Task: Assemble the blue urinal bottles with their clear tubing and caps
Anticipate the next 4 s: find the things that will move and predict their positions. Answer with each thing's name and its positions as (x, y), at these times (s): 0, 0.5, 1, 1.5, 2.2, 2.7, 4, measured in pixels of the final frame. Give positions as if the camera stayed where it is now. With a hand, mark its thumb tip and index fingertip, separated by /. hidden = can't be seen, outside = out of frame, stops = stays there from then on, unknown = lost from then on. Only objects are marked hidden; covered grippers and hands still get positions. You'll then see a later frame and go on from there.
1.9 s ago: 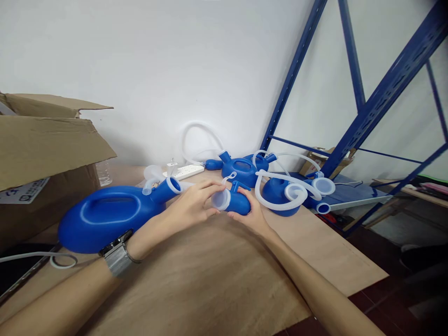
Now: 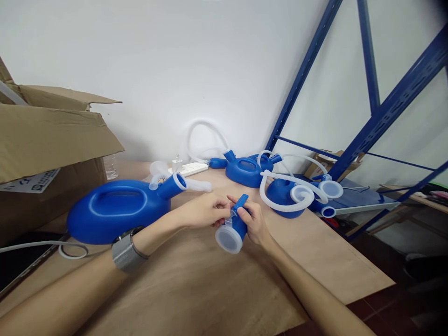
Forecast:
small blue urinal cup with handle: (239, 222) (238, 223) (234, 222) (235, 224) (233, 228) (236, 217) (246, 193)
round clear cap with tether: (228, 240) (227, 239) (224, 238) (224, 240) (224, 244) (225, 228) (230, 186)
left hand: (231, 215)/(225, 221) (231, 214)/(225, 223) (231, 212)/(223, 219) (232, 210)/(224, 218) (234, 213)/(224, 220) (238, 203)/(223, 214) (156, 154)/(161, 154)
right hand: (235, 206)/(227, 211) (236, 210)/(225, 205) (236, 214)/(226, 211) (236, 215)/(232, 223) (234, 216)/(227, 224) (234, 202)/(235, 218) (235, 214)/(238, 202)

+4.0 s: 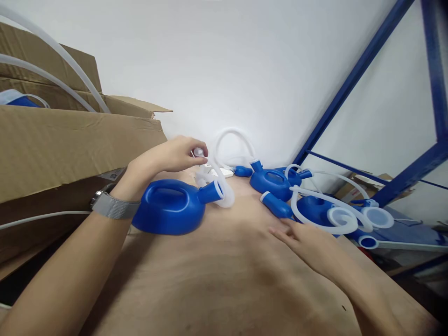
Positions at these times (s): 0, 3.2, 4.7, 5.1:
large blue urinal bottle: (170, 209) (182, 219) (182, 227) (182, 227)
coiled clear tubing with connector cap: (218, 179) (267, 191) (276, 196) (272, 196)
right hand: (270, 226)/(271, 214) (219, 185)/(216, 178) (219, 194)/(215, 191) (218, 193)/(216, 194)

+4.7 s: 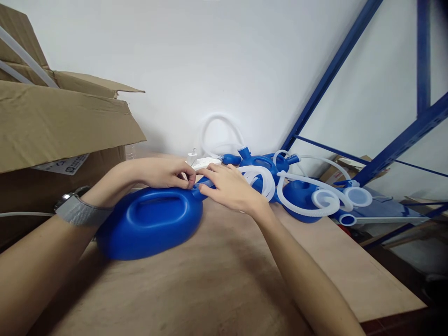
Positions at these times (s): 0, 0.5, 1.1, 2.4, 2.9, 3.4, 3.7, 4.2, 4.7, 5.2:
small blue urinal cup with handle: (274, 187) (274, 187) (274, 187) (274, 187) (274, 187) (274, 187) (266, 187) (260, 189) (257, 193) (263, 180)
round clear cap with tether: hidden hidden hidden (258, 182) (258, 182) (255, 183) (254, 183) (248, 184) (250, 176) (286, 182)
large blue urinal bottle: (153, 222) (152, 223) (151, 224) (162, 201) (160, 194) (150, 188) stops
coiled clear tubing with connector cap: (259, 182) (256, 182) (247, 194) (240, 180) (243, 180) (239, 180) (236, 180) (233, 177) stops
left hand: (188, 186)/(189, 191) (191, 184)/(189, 189) (201, 202)/(208, 176) (197, 175)/(199, 152) (196, 173)/(198, 150) (230, 191)/(231, 192) (227, 177)/(230, 173) (224, 172)/(219, 184) (221, 174)/(218, 180) (226, 184)/(225, 190)
right hand: (198, 183)/(195, 180) (198, 182)/(197, 184) (211, 160)/(203, 150) (206, 212)/(210, 209) (264, 184)/(251, 193) (257, 188)/(248, 185) (253, 196)/(264, 179) (253, 192)/(259, 184) (248, 186)/(252, 182) (272, 176)/(263, 168)

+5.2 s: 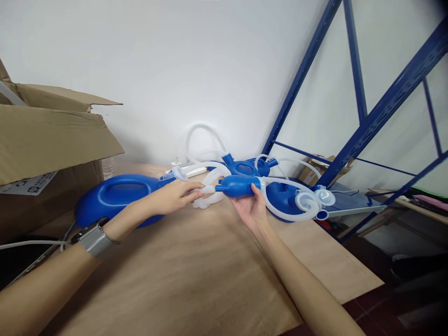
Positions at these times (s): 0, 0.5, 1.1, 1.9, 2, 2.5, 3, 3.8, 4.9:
small blue urinal cup with handle: (239, 186) (243, 188) (245, 187) (244, 192) (247, 191) (247, 192) (246, 198) (258, 188) (263, 185)
round clear cap with tether: (262, 185) (266, 188) (271, 187) (272, 189) (273, 188) (273, 189) (270, 189) (282, 186) (284, 187)
coiled clear tubing with connector cap: (211, 185) (210, 186) (212, 186) (213, 185) (214, 184) (215, 185) (213, 192) (219, 189) (215, 197)
left hand: (206, 192)/(207, 197) (208, 196)/(207, 202) (210, 195)/(208, 200) (212, 200)/(203, 208) (214, 201)/(205, 208) (217, 205)/(211, 208) (221, 218)/(219, 216) (226, 210)/(230, 195) (204, 224)/(209, 213)
right hand: (250, 181)/(242, 174) (252, 188)/(252, 173) (259, 183)/(253, 175) (251, 189)/(254, 171) (252, 189)/(254, 172) (249, 190)/(251, 171) (242, 200)/(242, 177) (260, 181)/(255, 173) (277, 175)/(262, 171)

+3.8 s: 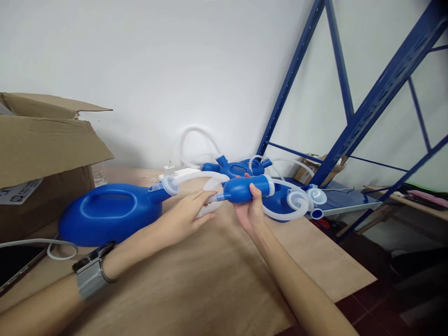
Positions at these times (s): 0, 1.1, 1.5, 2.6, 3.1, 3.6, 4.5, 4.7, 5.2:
small blue urinal cup with handle: (246, 189) (252, 185) (254, 185) stops
round clear cap with tether: (270, 186) (274, 187) (277, 187) (277, 187) (275, 187) (278, 187) stops
coiled clear tubing with connector cap: (209, 191) (206, 199) (209, 199) (215, 197) (214, 198) (214, 199) (219, 198) stops
left hand: (216, 212)/(221, 197) (194, 227)/(201, 216) unknown
right hand: (250, 181)/(246, 174) (267, 175)/(253, 172) (267, 176)/(257, 175) (267, 177)/(257, 176) (265, 178)/(255, 175) stops

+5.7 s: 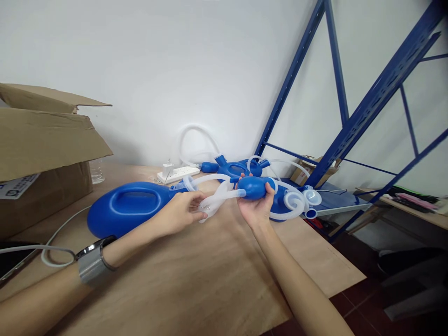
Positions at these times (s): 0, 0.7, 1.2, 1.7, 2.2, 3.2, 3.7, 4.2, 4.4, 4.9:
small blue urinal cup with handle: (255, 188) (253, 188) (245, 191) (247, 191) (244, 193) (238, 199) (236, 208) (235, 208) (238, 197) (238, 194)
round clear cap with tether: (276, 187) (277, 185) (274, 189) (274, 189) (272, 190) (269, 198) (269, 208) (267, 208) (267, 195) (266, 194)
coiled clear tubing with connector cap: (216, 198) (216, 197) (206, 198) (207, 196) (203, 196) (203, 193) (202, 193) (205, 187) (205, 188) (203, 184)
left hand: (210, 215)/(214, 207) (219, 205)/(218, 188) (219, 203)/(217, 194) (219, 203)/(224, 189) (216, 211)/(216, 189) (208, 217)/(200, 196) (202, 231)/(206, 209) (208, 228)/(209, 206) (214, 220)/(212, 205) (209, 210)/(212, 201)
right hand: (264, 180)/(254, 174) (265, 180)/(253, 173) (261, 189)/(249, 168) (260, 187)/(250, 168) (255, 191)/(246, 169) (234, 208)/(242, 175) (229, 228)/(243, 177) (227, 227)/(241, 178) (236, 204)/(242, 170) (240, 193)/(246, 172)

